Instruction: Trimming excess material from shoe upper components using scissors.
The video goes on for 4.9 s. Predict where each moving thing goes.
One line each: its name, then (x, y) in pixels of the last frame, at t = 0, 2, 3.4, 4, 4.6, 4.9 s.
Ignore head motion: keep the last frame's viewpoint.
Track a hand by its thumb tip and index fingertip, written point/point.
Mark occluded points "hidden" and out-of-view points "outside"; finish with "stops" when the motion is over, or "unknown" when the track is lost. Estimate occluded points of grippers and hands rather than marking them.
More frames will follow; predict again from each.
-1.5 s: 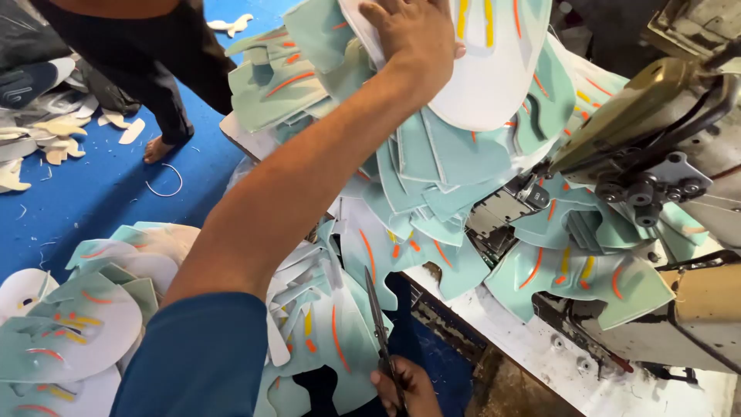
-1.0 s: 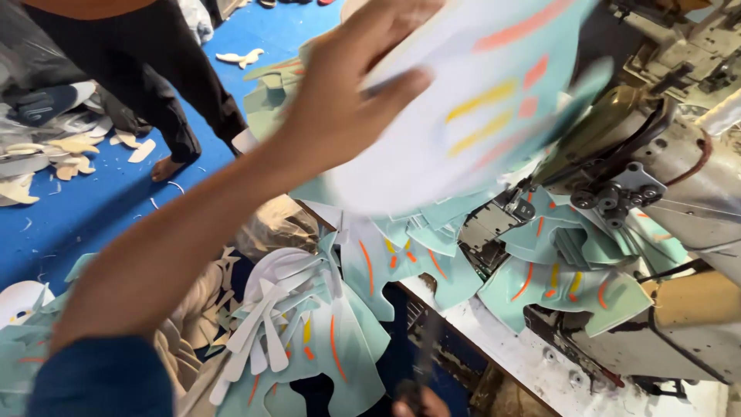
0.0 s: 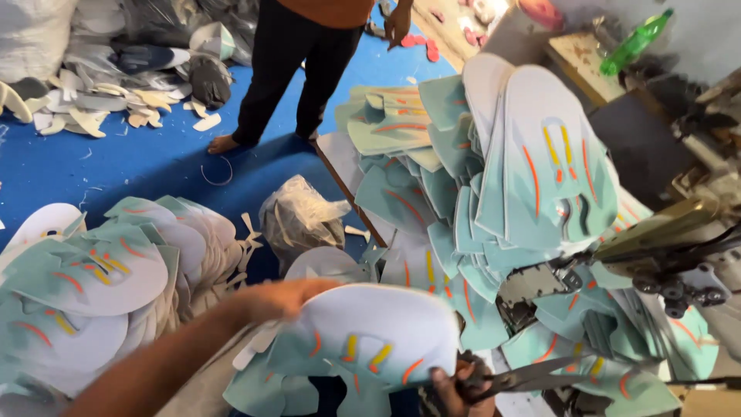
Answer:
metal scissors: (498, 383) (399, 345) (383, 372) (377, 379) (375, 370) (380, 373)
mint and white shoe upper: (368, 336) (351, 266) (371, 276) (371, 271) (370, 290) (374, 290)
left hand: (309, 312)/(359, 292) (341, 327)/(350, 311) (332, 288)/(339, 274) (330, 285)/(335, 270) (338, 297)/(343, 280) (341, 303)/(349, 282)
right hand: (444, 368)/(458, 368) outside (374, 416)/(364, 414) (358, 416)/outside (363, 405)/(361, 402) (361, 405)/(366, 410)

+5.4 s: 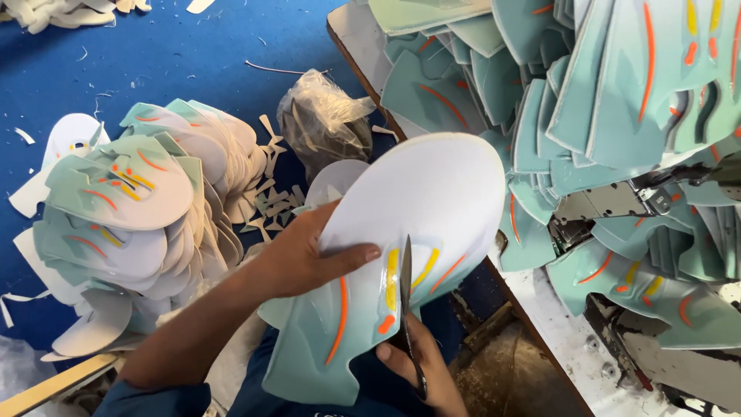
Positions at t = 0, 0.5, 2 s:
metal scissors: (406, 313) (409, 300) (399, 271)
mint and white shoe upper: (399, 249) (391, 247) (386, 255)
left hand: (373, 254)/(379, 214) (367, 255)/(374, 215) (320, 266)/(331, 226)
right hand: (378, 344)/(374, 309) (383, 334)/(377, 297) (416, 314)/(387, 300)

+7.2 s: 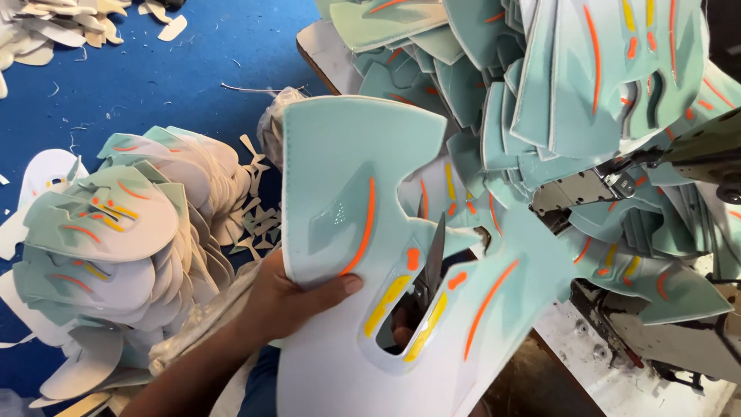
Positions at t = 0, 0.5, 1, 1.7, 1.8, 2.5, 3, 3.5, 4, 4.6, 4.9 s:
metal scissors: hidden hidden (418, 238) (406, 267) (409, 280) (441, 301) (433, 300) (418, 346) (410, 255) (420, 279) (405, 301)
mint and white shoe upper: (388, 307) (377, 299) (368, 289) (66, 230) stops
mint and white shoe upper: (631, 44) (631, 44) (631, 44) (631, 44) (631, 44) (706, 11) outside (356, 155) (340, 185) (357, 208) (369, 202)
left hand: (350, 286)/(352, 266) (328, 280)/(338, 258) (320, 270)/(328, 246) (77, 296)/(67, 296) (114, 243)/(100, 240) (608, 37)/outside (596, 77)/(595, 27) (339, 224)/(339, 197) (347, 265)/(352, 246) (350, 283)/(358, 263) (326, 263)/(332, 245)

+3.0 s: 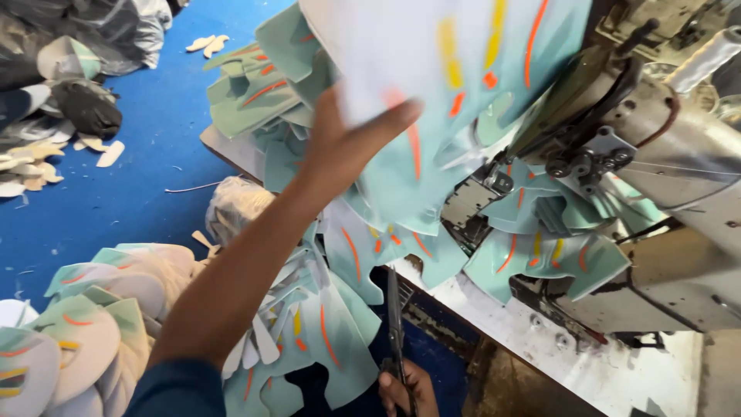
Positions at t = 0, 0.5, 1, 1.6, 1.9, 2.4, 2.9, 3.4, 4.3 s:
metal scissors: (395, 336) (378, 388) (373, 296) (385, 317) (350, 346) (346, 357) (346, 354) (344, 355) (351, 344)
mint and white shoe upper: (452, 70) (236, 229) (240, 256) (266, 271) (274, 263) (263, 264) (262, 265) (263, 281) (257, 291)
left hand: (407, 117)/(393, 80) (252, 291)/(256, 264) (273, 326)/(277, 307) (279, 344)/(287, 321) (253, 330)/(261, 311) (229, 307)/(239, 289) (232, 307)/(242, 292) (245, 305)/(248, 273) (246, 306)/(254, 273)
right hand: (381, 373)/(385, 383) (355, 374)/(355, 343) (381, 390)/(380, 356) (374, 405)/(369, 385) (336, 387)/(342, 381) (332, 399)/(349, 393) (333, 398)/(348, 397) (327, 394)/(335, 386) (341, 387)/(345, 388)

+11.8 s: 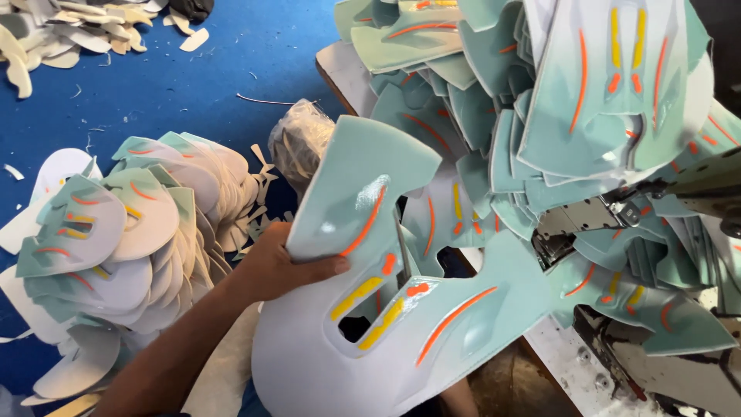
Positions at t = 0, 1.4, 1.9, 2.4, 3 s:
metal scissors: (404, 257) hidden (358, 234) (415, 288) (404, 320)
mint and white shoe upper: (376, 301) (336, 304) (303, 287) (153, 214) (147, 207)
left hand: (337, 270)/(341, 251) (278, 257)/(293, 221) (237, 266)/(246, 239) (145, 175)/(140, 122) (586, 67)/outside

